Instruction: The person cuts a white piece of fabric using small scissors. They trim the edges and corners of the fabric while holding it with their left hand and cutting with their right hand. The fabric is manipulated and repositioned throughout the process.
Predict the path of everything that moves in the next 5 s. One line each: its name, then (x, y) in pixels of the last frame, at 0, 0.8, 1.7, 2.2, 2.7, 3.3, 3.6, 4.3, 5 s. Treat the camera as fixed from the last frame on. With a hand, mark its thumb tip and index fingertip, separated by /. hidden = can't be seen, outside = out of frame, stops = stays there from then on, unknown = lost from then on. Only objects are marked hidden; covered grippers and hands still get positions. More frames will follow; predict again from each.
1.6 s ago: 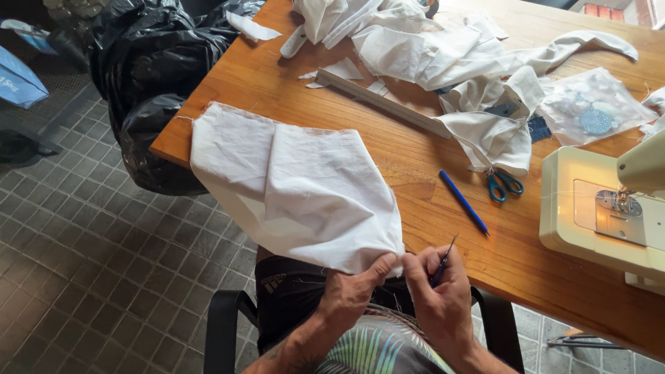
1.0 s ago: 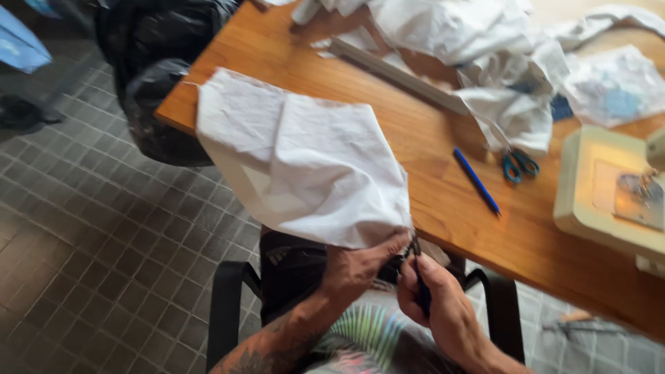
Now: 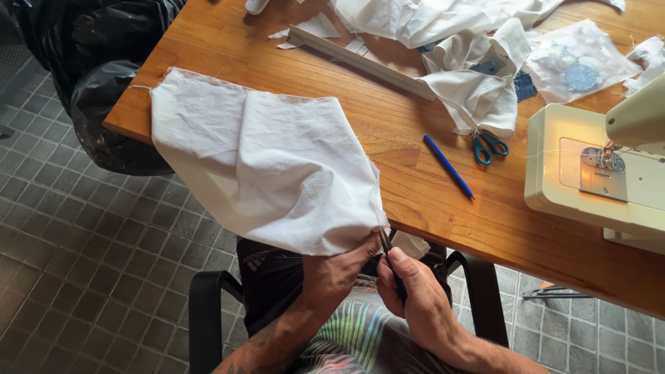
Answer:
small dark blue thread snips: (392, 262) (392, 261) (395, 253) (393, 258) (393, 250) (394, 251) (394, 248) (391, 248) (430, 229)
left hand: (384, 231)/(365, 215) (388, 233)/(371, 221) (383, 247)/(378, 233) (385, 236)/(370, 221) (385, 235)/(370, 222) (386, 236)/(365, 216) (387, 229)/(375, 219) (383, 232)/(362, 216) (373, 246)/(379, 226)
right hand: (394, 251)/(390, 289) (395, 250)/(391, 287) (397, 250)/(397, 284) (397, 248)/(395, 285) (395, 245)/(396, 281) (399, 247)/(394, 285) (400, 245)/(391, 281) (394, 246)/(391, 281) (410, 233)/(413, 259)

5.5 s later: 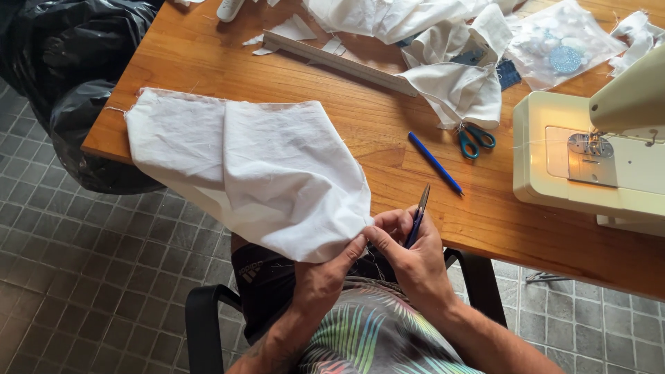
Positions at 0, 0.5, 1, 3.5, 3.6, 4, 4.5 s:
white hemmed fabric piece: (253, 172) (253, 175) (247, 179) (251, 172) (250, 173) (242, 174) (241, 163)
small dark blue thread snips: (418, 217) (402, 235) (410, 230) hidden hidden (380, 215) (379, 188)
left hand: (369, 241)/(357, 221) (354, 226)/(365, 225) (355, 223)/(343, 216) (352, 221)/(347, 208) (344, 221)/(337, 207) (343, 218)/(334, 213) (349, 194)/(349, 190)
right hand: (370, 230)/(405, 234) (360, 248)/(392, 250) (362, 239)/(396, 242) unknown

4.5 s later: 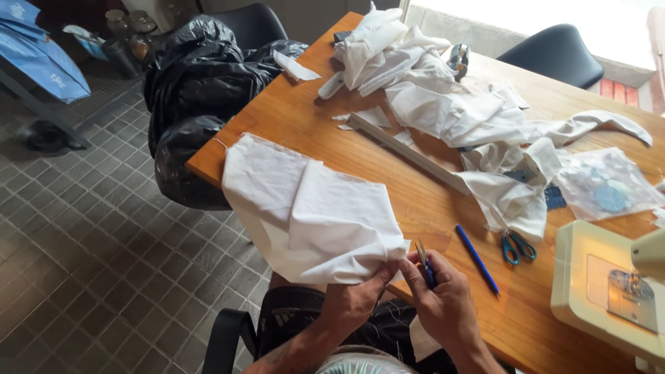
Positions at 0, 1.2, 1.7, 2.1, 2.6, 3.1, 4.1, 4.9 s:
white hemmed fabric piece: (314, 212) (346, 176) (350, 175) (352, 175) (358, 175) (358, 177) stops
small dark blue thread snips: (426, 266) (473, 210) (466, 225) (442, 256) (432, 257) (433, 242) (459, 242) (436, 260)
left hand: (400, 264)/(399, 260) (424, 216)/(433, 206) (439, 220)/(407, 228) (425, 220)/(404, 239) (422, 226)/(412, 223) (422, 233)/(413, 239) (422, 237)/(416, 234) (422, 249)/(415, 236)
right hand: (404, 265)/(405, 271) (445, 205)/(443, 211) (446, 217)/(436, 223) (449, 249)/(430, 268) (438, 250)/(421, 271) (438, 245)/(425, 266) (439, 233)/(436, 240) (443, 253)/(430, 282)

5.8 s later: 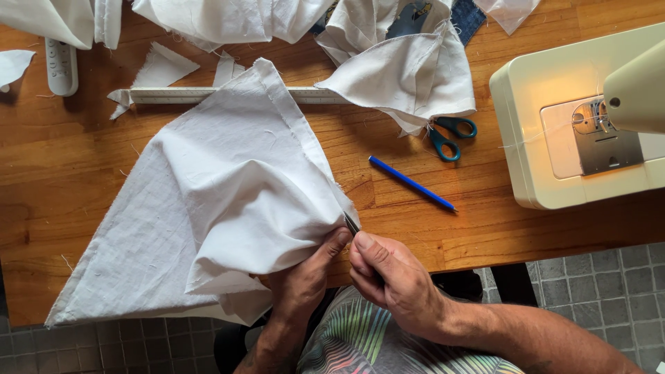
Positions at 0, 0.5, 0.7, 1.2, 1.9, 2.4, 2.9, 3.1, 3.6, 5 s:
small dark blue thread snips: (357, 235) (358, 229) (358, 228) (359, 225) (358, 226) (354, 222) (357, 220) (354, 222) (355, 218) (399, 213)
left hand: (344, 227)/(334, 218) (349, 228)/(337, 218) (350, 230)/(345, 219) (349, 229)/(341, 218) (350, 228)/(338, 212) (345, 227)/(332, 211) (340, 225)/(327, 209) (339, 224)/(331, 214) (341, 226)/(325, 202) (334, 233)/(319, 203)
right hand: (361, 235)/(367, 273) (363, 231)/(369, 270) (365, 231)/(368, 271) (366, 232)/(372, 271) (367, 230)/(372, 269) (359, 228)/(374, 263) (366, 226)/(375, 260) (362, 232)/(376, 262) (362, 227)/(374, 260) (351, 226)/(393, 233)

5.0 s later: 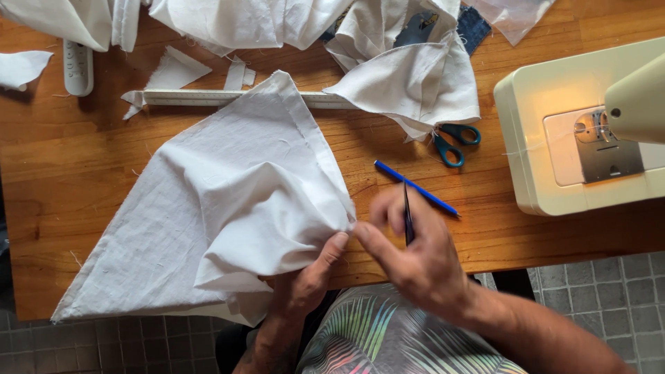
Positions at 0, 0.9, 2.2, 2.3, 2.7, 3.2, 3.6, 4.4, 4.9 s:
white hemmed fabric piece: (224, 206) (219, 219) (228, 213) stops
small dark blue thread snips: (407, 216) (393, 221) (419, 189) (420, 179) (415, 190) (374, 241) (366, 235) (363, 222) (370, 225)
left hand: (341, 235)/(326, 205) (313, 207)/(304, 185) (344, 210)/(323, 198) (340, 214)/(334, 199) (333, 221)/(334, 203) (337, 214)/(328, 193) (335, 211)/(321, 187) (338, 212)/(323, 185) (338, 221)/(338, 190)
right hand: (360, 228)/(401, 236) (344, 231)/(391, 236) (362, 199)/(400, 210) (364, 200)/(403, 203) (363, 204)/(404, 208) (380, 247)/(399, 277) (372, 241)/(391, 285) (372, 227)/(382, 263) (377, 221)/(378, 258)

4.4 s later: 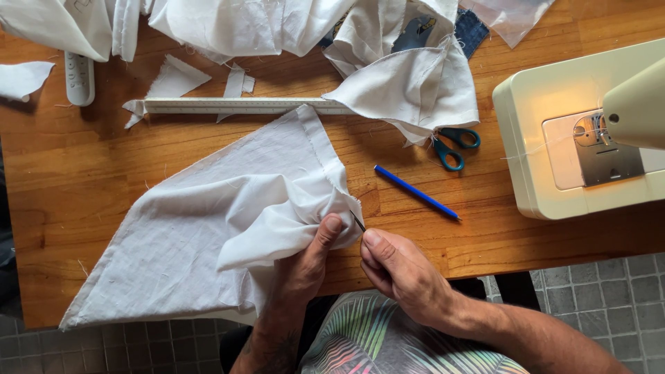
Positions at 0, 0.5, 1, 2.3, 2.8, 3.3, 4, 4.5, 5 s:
small dark blue thread snips: (361, 226) (367, 230) (357, 233) (349, 233) (386, 207) (388, 204) (387, 225) (370, 248) (363, 229)
left hand: (336, 217)/(321, 190) (336, 226)/(335, 195) (335, 223)/(346, 216) (326, 219)/(342, 215) (338, 216)/(321, 192) (343, 220)/(320, 185) (333, 218)/(310, 190) (332, 216)/(315, 189) (336, 217)/(320, 190)
right hand: (369, 232)/(381, 268) (374, 226)/(376, 263) (366, 239)/(375, 273) (358, 246)/(372, 278) (350, 214)/(350, 216) (355, 209)/(355, 215) (387, 229)/(378, 261) (369, 235)/(375, 269) (369, 234)/(370, 268)

